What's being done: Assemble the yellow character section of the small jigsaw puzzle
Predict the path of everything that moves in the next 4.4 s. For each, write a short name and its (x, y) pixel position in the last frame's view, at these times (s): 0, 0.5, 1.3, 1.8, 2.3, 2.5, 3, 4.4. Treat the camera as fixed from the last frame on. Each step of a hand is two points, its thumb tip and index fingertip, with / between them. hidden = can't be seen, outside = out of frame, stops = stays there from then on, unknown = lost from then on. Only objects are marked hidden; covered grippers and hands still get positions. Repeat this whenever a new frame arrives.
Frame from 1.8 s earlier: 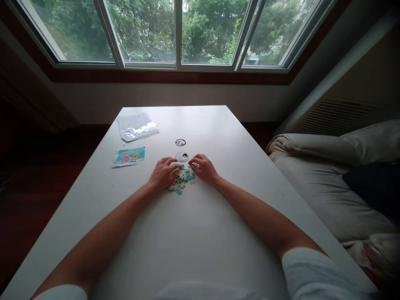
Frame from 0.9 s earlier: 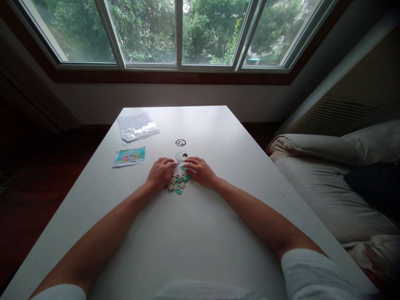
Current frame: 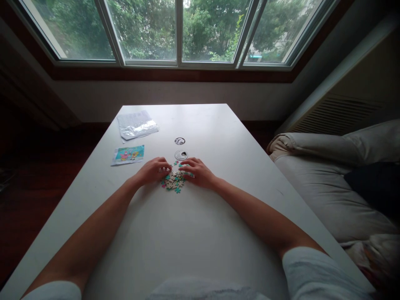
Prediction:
left hand: (170, 172)/(172, 172) (168, 172)/(170, 171) (165, 166)/(166, 167) (169, 169)/(171, 169) (169, 167)/(171, 168) (174, 172)/(176, 172) (178, 178)/(179, 177) (173, 171)/(171, 173)
right hand: (183, 176)/(179, 171) (183, 176)/(181, 177) (188, 167)/(188, 168) (185, 169)/(183, 170) (192, 162)/(189, 163) (191, 161)/(188, 163) (188, 164)/(186, 164) (194, 178)/(192, 175)

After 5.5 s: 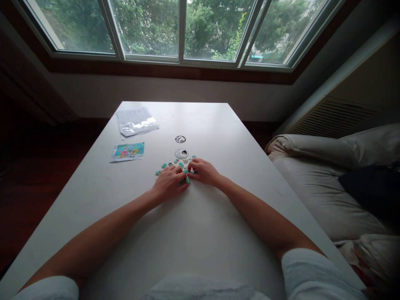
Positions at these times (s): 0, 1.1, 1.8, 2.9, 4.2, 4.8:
left hand: (187, 184)/(185, 181) (187, 181)/(186, 182) (176, 164)/(178, 165) (168, 178)/(170, 176) (169, 170)/(169, 171) (173, 173)/(171, 176)
right hand: (189, 175)/(190, 172) (196, 166)/(195, 166) (194, 166)/(194, 166) (199, 171)/(195, 171) (183, 187)/(179, 184) (182, 184)/(182, 185)

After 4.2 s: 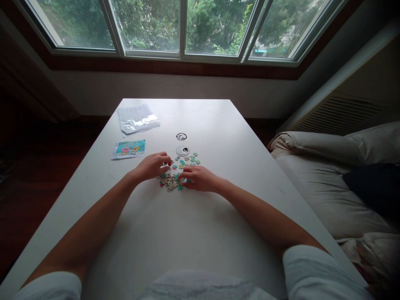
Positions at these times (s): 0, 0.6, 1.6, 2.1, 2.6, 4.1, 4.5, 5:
left hand: (170, 168)/(171, 168) (174, 171)/(172, 173) (175, 169)/(173, 171) (173, 170)/(173, 171) (178, 177)/(174, 175) (160, 156)/(160, 156) (158, 154)/(158, 155) (165, 157)/(165, 159)
right hand: (184, 184)/(180, 181) (183, 181)/(183, 182) (188, 172)/(191, 174) (187, 174)/(187, 174) (185, 178)/(184, 176) (203, 157)/(203, 156) (188, 169)/(188, 167) (180, 180)/(180, 179)

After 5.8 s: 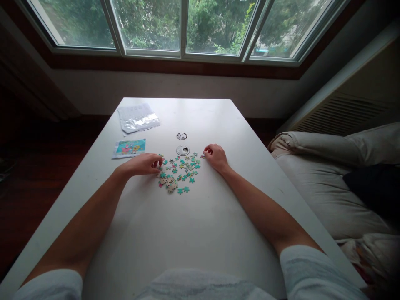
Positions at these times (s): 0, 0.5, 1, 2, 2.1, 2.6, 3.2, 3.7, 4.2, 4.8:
left hand: (160, 171)/(161, 168) (159, 170)/(160, 167) (157, 167)/(161, 165) (161, 167)/(160, 167) (161, 167)/(160, 167) (163, 166)/(163, 167) (159, 179)/(158, 176) (158, 178)/(158, 176) (158, 174)/(157, 177) (163, 178)/(163, 174)
right hand: (205, 152)/(205, 152) (186, 174)/(186, 173) (182, 181)/(180, 178) (183, 179)/(181, 176) (183, 179)/(181, 176) (183, 179)/(181, 176) (177, 189)/(174, 183) (177, 188)/(174, 184) (178, 180)/(180, 181) (178, 183)/(180, 180)

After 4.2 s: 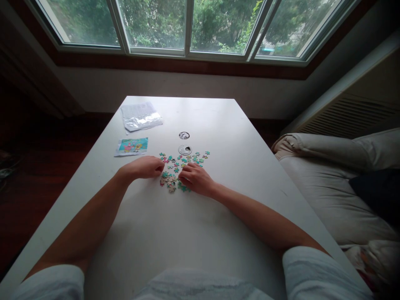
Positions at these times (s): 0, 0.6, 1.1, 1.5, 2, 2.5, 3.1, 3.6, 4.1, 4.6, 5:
left hand: (160, 172)/(158, 175) (165, 177)/(165, 173) (164, 175)/(162, 172) (160, 173)/(158, 173) (166, 172)/(169, 170) (166, 174)/(166, 172) (161, 166)/(162, 165) (163, 165)/(163, 164) (159, 176)/(160, 176) (160, 180)/(161, 179) (162, 176)/(160, 179)
right hand: (180, 179)/(182, 181) (180, 182)/(181, 179) (181, 182)/(182, 177) (184, 189)/(186, 184) (182, 182)/(180, 178) (178, 182)/(177, 180) (182, 185)/(183, 187) (183, 188)/(184, 189) (177, 188)/(172, 181) (177, 182)/(178, 183) (188, 180)/(189, 182)

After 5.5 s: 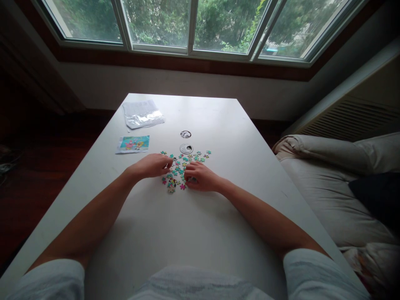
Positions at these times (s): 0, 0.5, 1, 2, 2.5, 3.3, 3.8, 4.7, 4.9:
left hand: (169, 171)/(167, 171) (169, 169)/(169, 171) (166, 168)/(164, 171) (168, 167)/(165, 170) (168, 169)/(165, 171) (173, 187)/(171, 186) (172, 185)/(173, 184) (162, 176)/(160, 177) (153, 170)/(151, 171)
right hand: (188, 183)/(189, 183) (184, 183)/(186, 181) (177, 192)/(174, 189) (178, 191)/(177, 186) (178, 188)/(178, 188) (208, 167)/(210, 169) (208, 165)/(210, 166) (207, 166)/(209, 167) (207, 156)/(210, 159)

